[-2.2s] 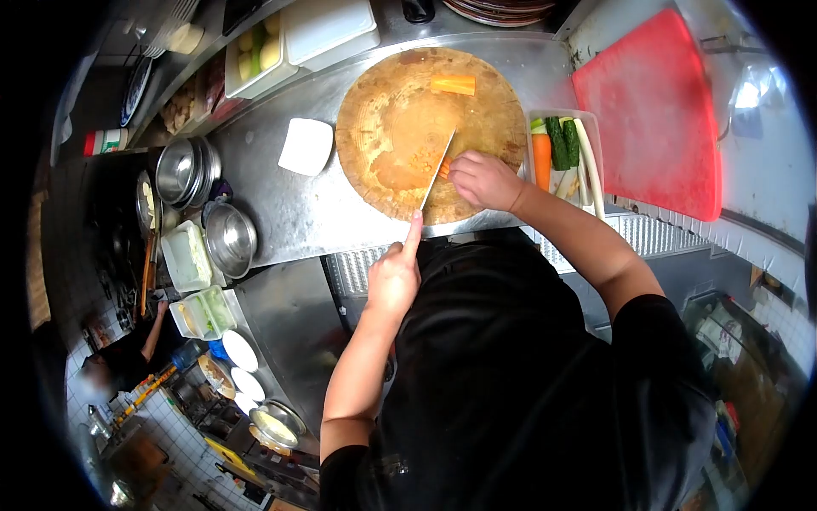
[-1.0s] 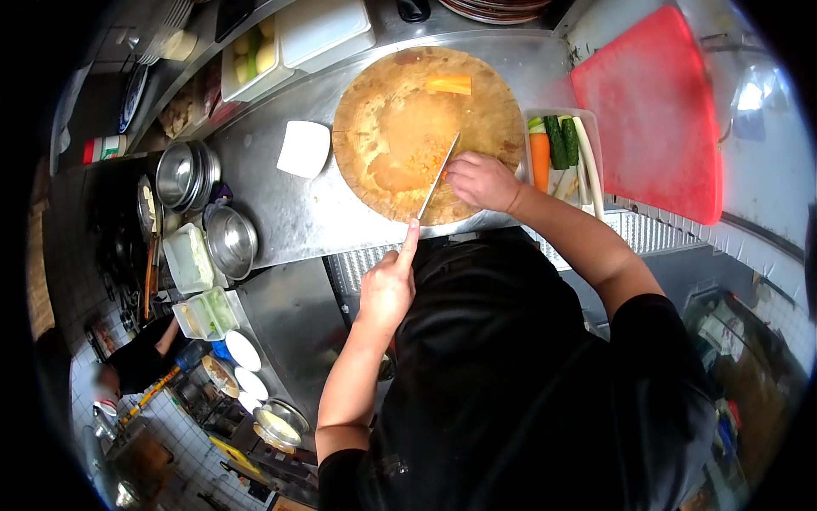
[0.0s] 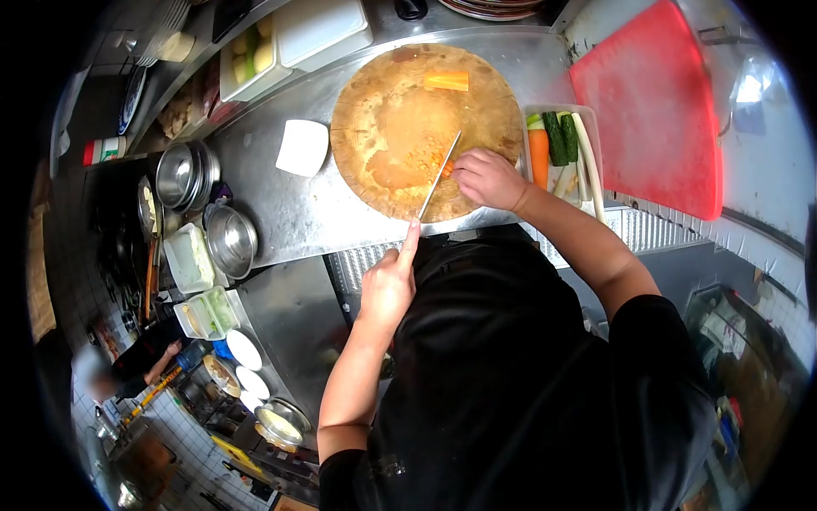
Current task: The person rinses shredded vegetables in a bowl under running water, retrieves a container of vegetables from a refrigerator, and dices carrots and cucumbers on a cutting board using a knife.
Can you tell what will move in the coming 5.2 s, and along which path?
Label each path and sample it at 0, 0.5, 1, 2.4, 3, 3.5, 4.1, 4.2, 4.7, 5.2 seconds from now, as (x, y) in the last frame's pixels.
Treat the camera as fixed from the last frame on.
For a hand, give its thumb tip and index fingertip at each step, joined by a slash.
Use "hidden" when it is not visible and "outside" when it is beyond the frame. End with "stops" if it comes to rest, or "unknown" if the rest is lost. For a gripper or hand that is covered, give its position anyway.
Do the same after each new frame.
steel cleaver with wooden handle: (438, 179) (439, 172) (445, 177) (360, 209) (392, 191) (417, 183) (309, 193) (290, 191) (270, 185) (255, 180)
chopped carrot bits: (439, 165) (438, 161) (435, 164) (424, 160) (417, 157) hidden hidden hidden (292, 163) (298, 157)
left hand: (402, 265)/(415, 221) (406, 254)/(417, 212) (408, 258)/(421, 217) (345, 273)/(323, 243) (389, 245)/(367, 215) (413, 232)/(397, 198) (322, 232)/(299, 210) (304, 227)/(283, 208) (283, 224)/(263, 206) (270, 223)/(247, 207)
right hand: (463, 185)/(460, 178) (462, 184)/(457, 176) (465, 183)/(463, 178) (441, 186)/(441, 141) (415, 165)/(431, 128) (410, 156)/(422, 123) (287, 165)/(285, 139) (272, 166)/(269, 142) (283, 147)/(286, 128) (281, 144)/(268, 120)

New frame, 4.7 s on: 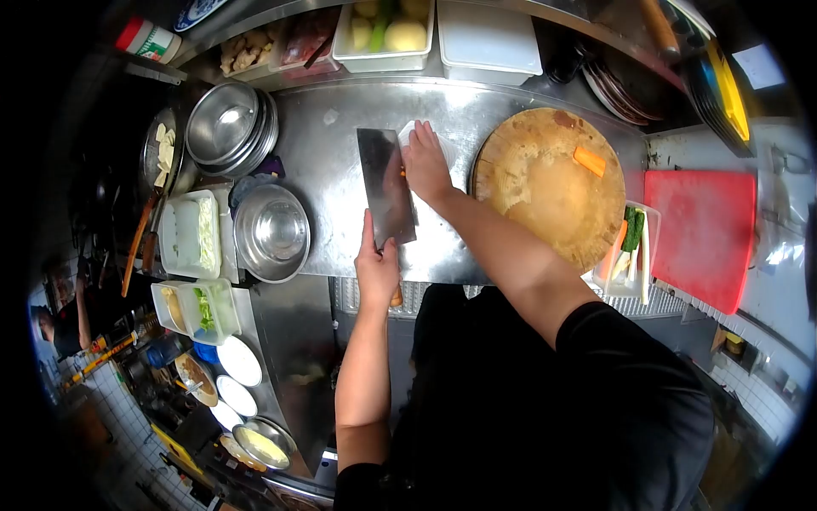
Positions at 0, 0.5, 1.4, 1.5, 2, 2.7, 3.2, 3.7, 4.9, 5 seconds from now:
steel cleaver with wooden handle: (386, 189) (376, 177) (560, 201) (568, 205) (556, 212) (554, 217) (571, 221) (584, 240) (585, 224) (573, 219)
chopped carrot bits: (403, 171) (412, 167) (427, 160) stops
short carrot chunk: (588, 160) (588, 160) (627, 259) (628, 266) (626, 269) stops
green cucumber piece: (638, 227) (638, 227) (638, 227) (638, 227) (640, 217) (602, 227) (581, 223) (577, 220) (573, 214) (573, 214)
pale cucumber half: hidden hidden hidden hidden hidden hidden hidden hidden (558, 221) (574, 218)
left hand: (391, 241)/(365, 211) (383, 238)/(354, 206) (541, 262)/(529, 220) (550, 263)/(539, 222) (538, 274)/(528, 235) (525, 279)/(532, 239) (531, 289)/(560, 254) (528, 314)/(566, 276) (534, 294)/(568, 259) (534, 290)/(556, 254)
right hand: (403, 149)/(410, 129) (425, 149)/(422, 114) (633, 263)/(635, 254) (639, 272)/(638, 268) (641, 225)/(645, 224) (598, 256)/(605, 243) (579, 247)/(583, 237) (578, 244)/(581, 233) (591, 243)/(594, 235) (609, 242)/(612, 234)

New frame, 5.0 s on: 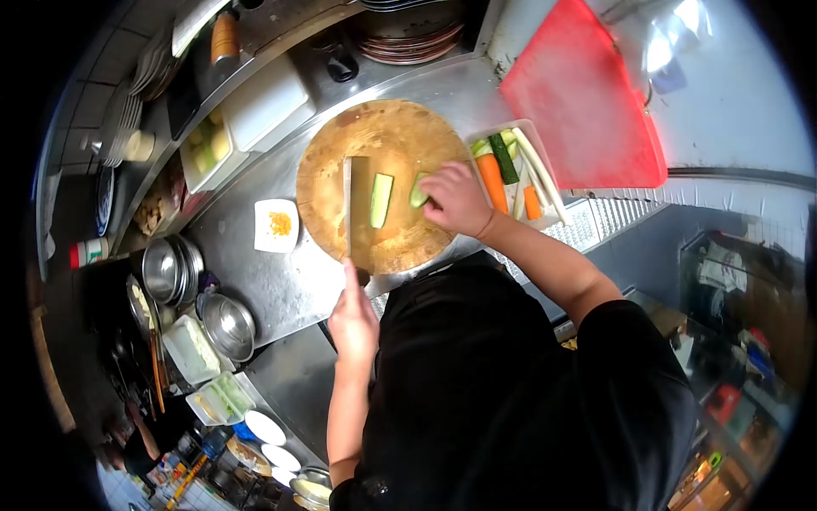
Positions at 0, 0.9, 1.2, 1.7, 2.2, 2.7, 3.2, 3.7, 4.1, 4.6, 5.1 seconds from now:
steel cleaver with wooden handle: (356, 215) (348, 227) (347, 224) (347, 229) (344, 259) (310, 265) (345, 231) (350, 233) (352, 226) stops
green cucumber piece: (380, 201) (381, 202) (380, 202) (380, 202) (380, 201) (378, 212) (377, 225) stops
pale cucumber half: (420, 190) (516, 152) stops
left hand: (360, 293)/(343, 258) (339, 287)/(320, 247) (337, 283)/(319, 241) (335, 288)/(321, 244) (328, 318)/(318, 276) (311, 327)/(287, 290) (353, 288)/(323, 256) (356, 290)/(331, 257) (354, 280)/(330, 247) (356, 274)/(331, 242) (355, 273)/(330, 242)
right hand: (432, 201)/(427, 192) (386, 190)/(393, 196) (387, 192)/(394, 196) (388, 191)/(394, 194) (389, 193)/(398, 196) (385, 203)/(378, 197) (381, 222)/(387, 220) (386, 221)/(392, 214) (384, 221)/(386, 226) (382, 222)/(387, 220) (382, 222)/(386, 219)

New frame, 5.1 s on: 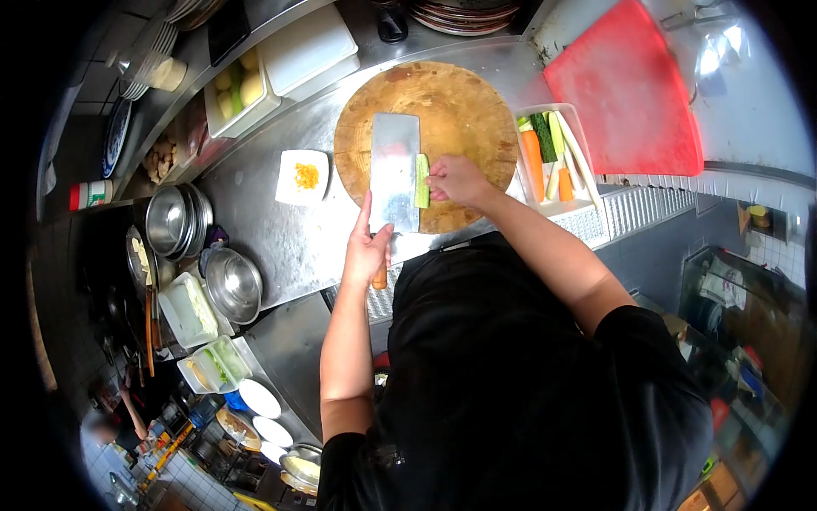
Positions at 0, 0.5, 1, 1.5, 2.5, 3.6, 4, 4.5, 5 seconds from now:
steel cleaver with wooden handle: (394, 176) (395, 177) (394, 174) (348, 177) (399, 183) (405, 170) (404, 172) (406, 172) (367, 127)
thin cucumber core strip: hidden hidden hidden hidden hidden hidden hidden (432, 161) (471, 161)
left hand: (392, 229)/(367, 194) (392, 228)/(367, 195) (392, 224)/(367, 194) (359, 239)/(326, 208) (400, 241)/(373, 205) (402, 227)/(379, 190) (404, 225)/(377, 190) (406, 224)/(379, 190) (372, 213)/(358, 167)
right hand: (424, 180)/(428, 178) (427, 181)/(429, 178) (428, 184)/(430, 179) (416, 175)/(408, 165) (434, 174)/(438, 176) (433, 174)/(437, 174) (433, 172)/(436, 174) (427, 177)/(441, 177) (465, 155)/(469, 160)

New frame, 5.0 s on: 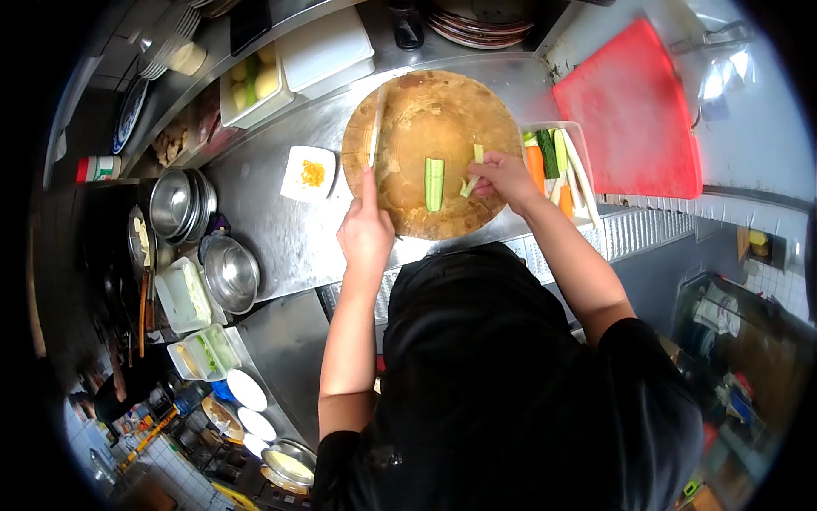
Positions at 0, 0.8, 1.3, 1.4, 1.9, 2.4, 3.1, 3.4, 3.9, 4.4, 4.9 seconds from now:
steel cleaver with wooden handle: (377, 130) (386, 143) (386, 143) (386, 143) (386, 143) (382, 163) (424, 184) (417, 188) (426, 189) stops
thin cucumber core strip: (475, 171) (349, 242) (333, 416) (333, 420) hidden hidden hidden hidden hidden hidden hidden
left hand: (374, 214)/(365, 168) (363, 255)/(366, 239) (338, 418)/(343, 423) (343, 419)/(351, 430) (362, 246)/(348, 228) (385, 239)/(374, 202) (400, 274)/(407, 229) (396, 275)/(401, 227) (399, 280)/(407, 230) (400, 280)/(407, 232) (403, 274)/(410, 227)
right hand: (470, 165)/(474, 171) (373, 258)/(361, 242) (358, 268)/(345, 259) (368, 252)/(355, 241) (460, 180)/(462, 171) (431, 176)/(438, 170) (430, 180)/(435, 179) (431, 178)/(437, 180) (431, 178)/(438, 182) (437, 180)/(439, 189) (436, 180)/(442, 182)

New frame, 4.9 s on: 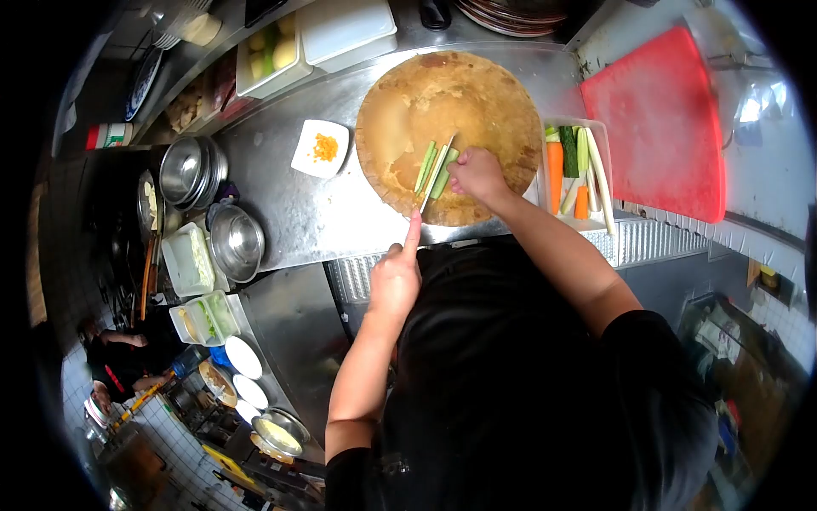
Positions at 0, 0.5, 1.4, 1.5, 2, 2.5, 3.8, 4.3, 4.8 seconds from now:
steel cleaver with wooden handle: (437, 175) (444, 179) (436, 174) (430, 179) (443, 187) (384, 182) (400, 155) (413, 171) (418, 164)
green cucumber piece: (437, 170) (436, 171) (430, 168) (439, 174) (433, 168) (431, 165) (427, 153) (420, 149) (422, 147)
left hand: (405, 260)/(416, 213) (408, 267)/(422, 218) (409, 253)/(410, 206) (409, 252)/(404, 206) (418, 262)/(418, 224) (380, 263)/(370, 237) (378, 247)/(378, 204) (378, 257)/(392, 209) (382, 251)/(393, 205)
right hand: (450, 165)/(455, 169) (452, 167)/(456, 170) (454, 169)/(457, 170) (453, 169)/(455, 169) (491, 128)/(484, 124) (417, 173)/(443, 129) (443, 172)/(438, 163) (436, 167)/(433, 162) (434, 164)/(432, 162)

